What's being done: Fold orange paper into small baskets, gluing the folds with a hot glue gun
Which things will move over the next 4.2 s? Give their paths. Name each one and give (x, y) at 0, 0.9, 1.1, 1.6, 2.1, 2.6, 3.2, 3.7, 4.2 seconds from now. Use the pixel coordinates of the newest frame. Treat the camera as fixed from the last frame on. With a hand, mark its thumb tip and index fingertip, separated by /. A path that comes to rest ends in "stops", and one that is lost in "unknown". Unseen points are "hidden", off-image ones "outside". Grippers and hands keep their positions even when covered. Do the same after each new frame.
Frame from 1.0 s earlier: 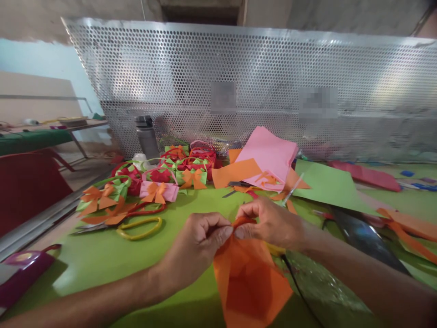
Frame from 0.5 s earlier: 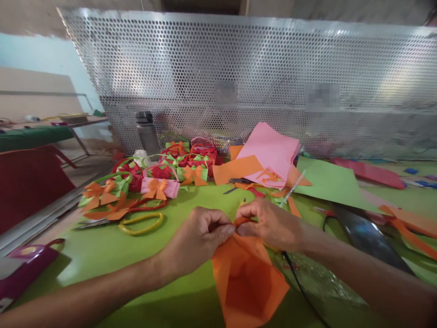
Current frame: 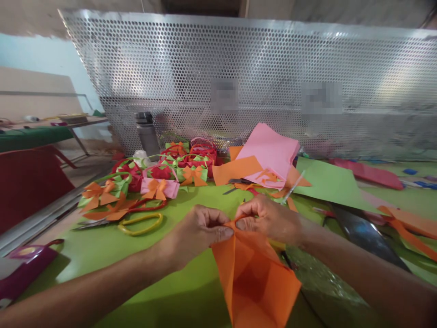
folded orange paper basket: (253, 277) (244, 281) (244, 281) (242, 282) (233, 280) (234, 275) (233, 272) (231, 265) (234, 265)
left hand: (237, 231)/(232, 238) (228, 240)/(226, 247) (225, 239)/(226, 248) (234, 237)/(226, 247) (223, 231)/(222, 242) (224, 235)/(212, 242) (223, 235)/(215, 243) (225, 232)/(214, 240) (227, 234)/(219, 246)
right hand: (236, 227)/(242, 232) (233, 239)/(238, 237) (235, 237)/(239, 237) (239, 236)/(246, 238) (237, 235)/(251, 238) (241, 232)/(251, 237) stops

